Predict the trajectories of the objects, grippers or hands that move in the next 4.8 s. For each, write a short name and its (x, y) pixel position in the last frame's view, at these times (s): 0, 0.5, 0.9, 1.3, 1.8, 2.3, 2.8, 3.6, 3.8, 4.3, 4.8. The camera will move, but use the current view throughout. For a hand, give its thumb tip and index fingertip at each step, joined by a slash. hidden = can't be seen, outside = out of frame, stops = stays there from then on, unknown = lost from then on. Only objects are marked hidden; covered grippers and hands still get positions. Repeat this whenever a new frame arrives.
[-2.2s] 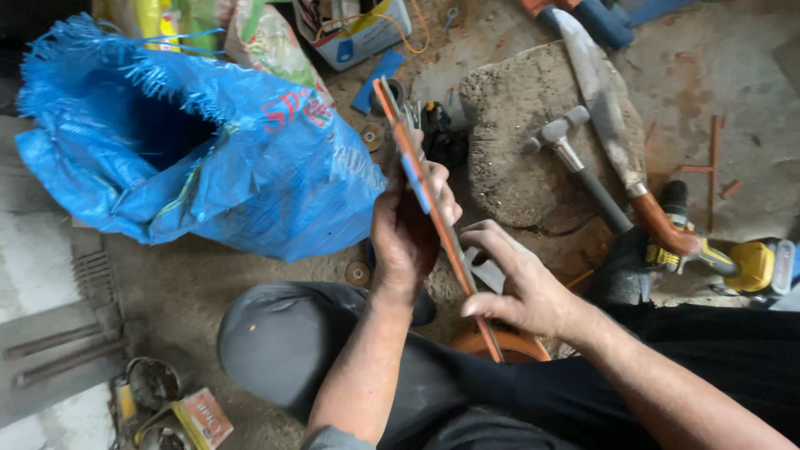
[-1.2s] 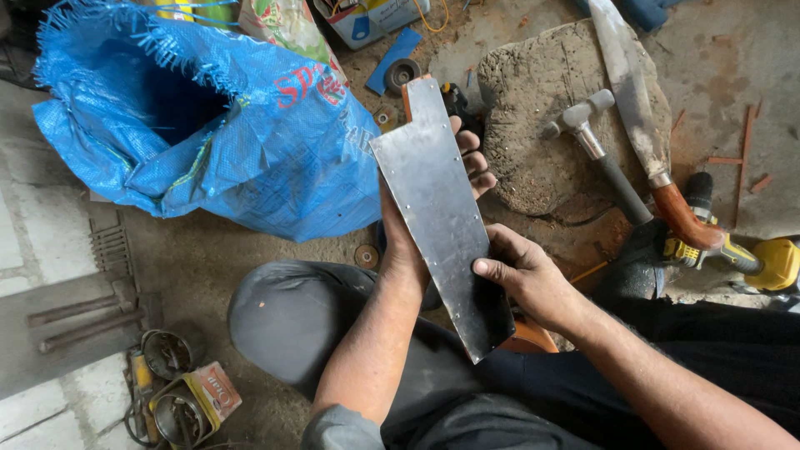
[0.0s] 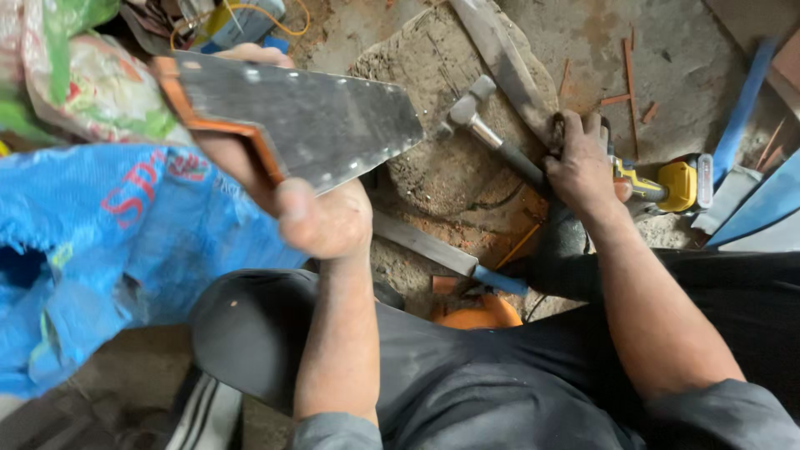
orange sheath with blue band and black back: (300, 121) (373, 82) (394, 106) (381, 105) (370, 138) (374, 132) (382, 139) (372, 148) (381, 145) (365, 136) (364, 160)
pointed machete with wooden handle: (538, 106) (494, 36) (402, 70) (368, 123) (466, 69) (443, 118) (446, 98) (492, 72) (470, 36) (483, 59) (462, 127)
left hand: (286, 194)/(185, 75) (335, 88)/(311, 49) (305, 156)/(297, 100) (339, 179)/(326, 138) (321, 198)/(311, 153) (316, 200)/(305, 157) (327, 199)/(312, 156) (331, 189)/(316, 148) (340, 179)/(324, 142) (284, 188)/(249, 151) (314, 199)/(317, 142)
right hand: (551, 161)/(562, 112) (490, 240)/(486, 229) (466, 281)/(460, 226) (473, 293)/(466, 231) (466, 276)/(465, 226) (463, 289)/(458, 244) (463, 282)/(460, 239) (458, 259)/(465, 225) (470, 290)/(467, 239) (456, 262)/(452, 227) (455, 262)/(464, 230)

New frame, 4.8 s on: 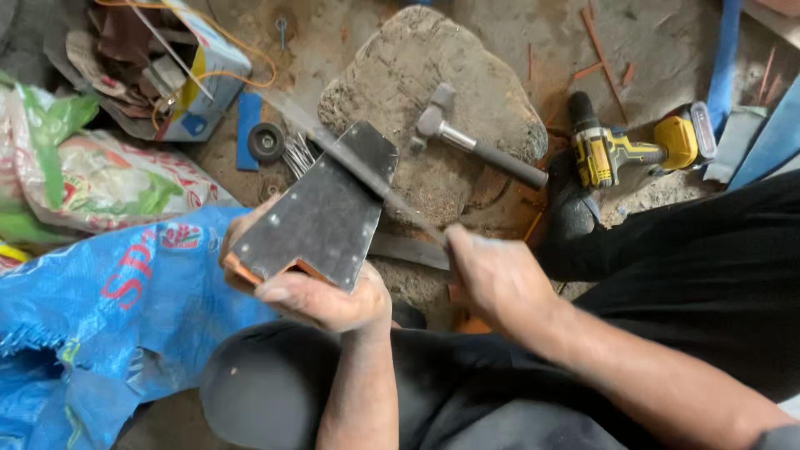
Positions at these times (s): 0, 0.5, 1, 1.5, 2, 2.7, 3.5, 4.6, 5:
orange sheath with blue band and black back: (319, 212) (301, 204) (297, 205) (294, 217) (291, 219) (287, 204) (262, 215) (397, 178) (388, 163)
pointed machete with wooden handle: (381, 188) (353, 196) (348, 195) (353, 188) (375, 155) (407, 153) (501, 72) (490, 99) (490, 99)
left hand: (272, 269)/(273, 203) (215, 275)/(224, 208) (191, 296)/(196, 219) (213, 295)/(226, 227) (214, 291)/(207, 229) (204, 284)/(200, 213) (128, 260)/(182, 205) (370, 196)/(385, 172) (367, 185)/(375, 161)
right hand: (452, 269)/(453, 236) (455, 263)/(447, 240) (454, 256)/(446, 234) (442, 240)/(438, 224) (453, 231)/(450, 221) (459, 216)/(462, 212) (499, 104)/(527, 87) (429, 221)/(417, 186) (414, 187)/(405, 173)

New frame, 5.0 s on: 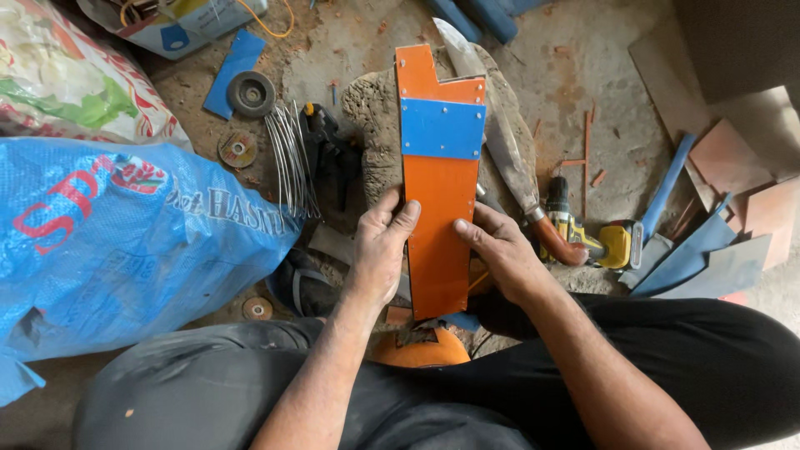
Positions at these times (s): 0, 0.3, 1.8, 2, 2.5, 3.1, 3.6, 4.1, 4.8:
orange sheath with blue band and black back: (439, 188) (438, 180) (454, 216) (456, 213) (459, 217) (456, 221) (433, 239) (284, 176) (321, 215)
pointed machete with wooden handle: (512, 169) (512, 169) (512, 169) (512, 169) (512, 169) (512, 169) (512, 169) (549, 155) (411, 187)
left hand: (416, 201)/(427, 181) (413, 205)/(423, 183) (422, 208)/(440, 195) (421, 208)/(440, 193) (422, 205)/(435, 186) (415, 202)/(428, 184) (398, 200)/(434, 187) (306, 183)/(284, 127) (353, 207)/(334, 178)
right hand: (457, 221)/(441, 203) (462, 216)/(445, 202) (475, 218)/(455, 194) (477, 210)/(457, 187) (482, 212)/(461, 189) (482, 213)/(459, 193) (456, 237)/(433, 217) (542, 193)/(564, 158) (461, 260)/(463, 249)

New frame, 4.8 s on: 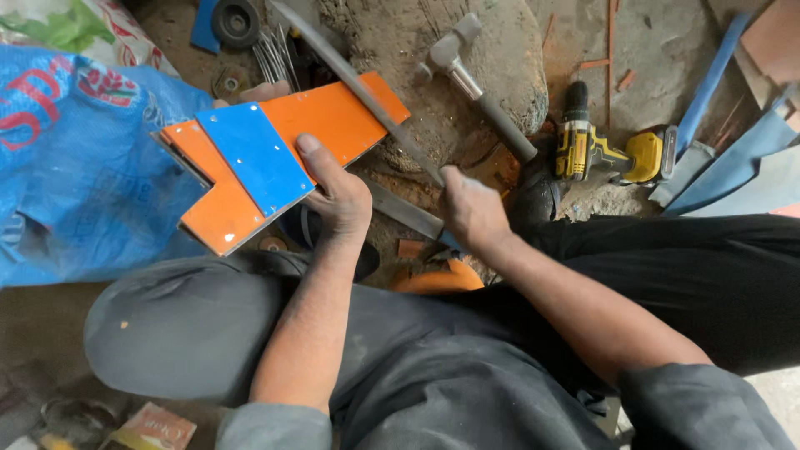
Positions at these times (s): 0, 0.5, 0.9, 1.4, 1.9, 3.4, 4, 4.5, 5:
orange sheath with blue band and black back: (281, 150) (277, 155) (254, 132) (273, 95) (289, 94) (399, 129) (415, 125) (334, 103) (185, 114)
pointed machete with wooden handle: (388, 122) (388, 130) (455, 87) (517, 61) (510, 40) (494, 82) stops
left hand: (310, 137)/(292, 112) (308, 139)/(288, 114) (315, 112)/(300, 91) (305, 99)/(302, 77) (286, 100)/(298, 70) (340, 129)/(401, 115) (367, 141)/(420, 130) (402, 193)/(406, 120) (178, 122)/(204, 54)
right hand: (446, 192)/(447, 179) (445, 187)/(446, 173) (479, 134)/(490, 113) (515, 85)/(535, 54) (514, 71)/(534, 43) (470, 104)/(449, 77) (477, 105)/(469, 62) (509, 81)/(495, 85) (418, 230)/(436, 217)

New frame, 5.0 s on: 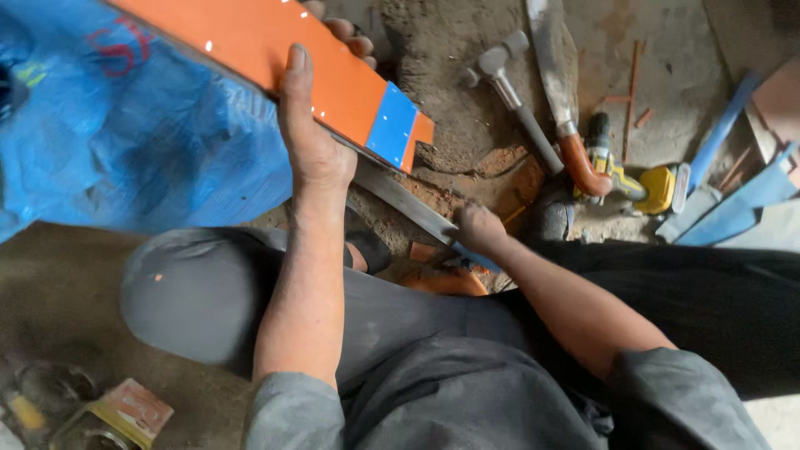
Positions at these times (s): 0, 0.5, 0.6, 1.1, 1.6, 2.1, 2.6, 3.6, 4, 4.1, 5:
orange sheath with blue band and black back: (294, 56) (321, 88) (317, 86) (319, 96) (336, 73) (342, 79) (346, 86) (325, 59) (312, 54) (291, 37) (322, 74)
square-tipped machete with blue handle: (422, 215) (432, 218) (424, 210) (541, 284) (538, 296) (532, 287) (531, 293) (463, 250) (445, 233) (442, 230) (462, 258)
left hand: (294, 57)/(318, 10) (219, 54)/(312, 27) (216, 54)/(308, 37) (253, 63)/(309, 47) (282, 39)/(327, 22) (285, 40)/(330, 23) (296, 32)/(336, 16) (299, 44)/(345, 28) (279, 36)/(327, 17) (259, 33)/(312, 10) outside
right hand: (441, 231)/(458, 222) (454, 246)/(467, 229) (465, 254)/(473, 233) (644, 394)/(639, 346) (621, 416)/(632, 370) (618, 405)/(626, 357) (616, 411)/(623, 364) (509, 350)/(521, 301) (493, 341)/(505, 283) (498, 350)/(510, 289) (530, 381)/(537, 331)

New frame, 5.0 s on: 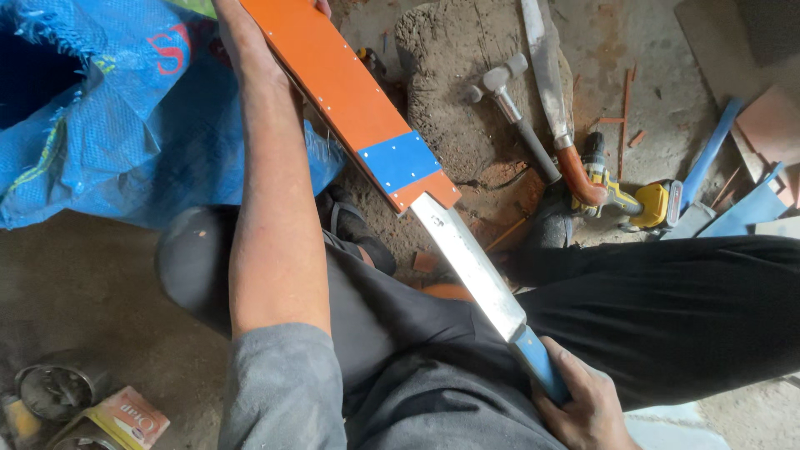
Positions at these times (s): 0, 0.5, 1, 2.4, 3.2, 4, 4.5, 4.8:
orange sheath with blue band and black back: (348, 94) (377, 118) (390, 139) (389, 130) (411, 149) (409, 127) (385, 114) (383, 115)
square-tipped machete with blue handle: (469, 265) (460, 251) (474, 276) (482, 285) (484, 297) (460, 283) (456, 262) (452, 264)
left hand: outside outside (278, 23)/(346, 17) (285, 27)/outside (315, 41)/(371, 49) (402, 133)/(454, 139) (351, 111)/(408, 91) (344, 106)/(401, 88)
right hand: (536, 386)/(541, 336) (512, 361)/(519, 311) (477, 310)/(489, 271) (475, 299)/(492, 275) (472, 305)/(482, 283) (450, 309)/(455, 288) (445, 291)/(453, 263) (459, 282)/(449, 260)

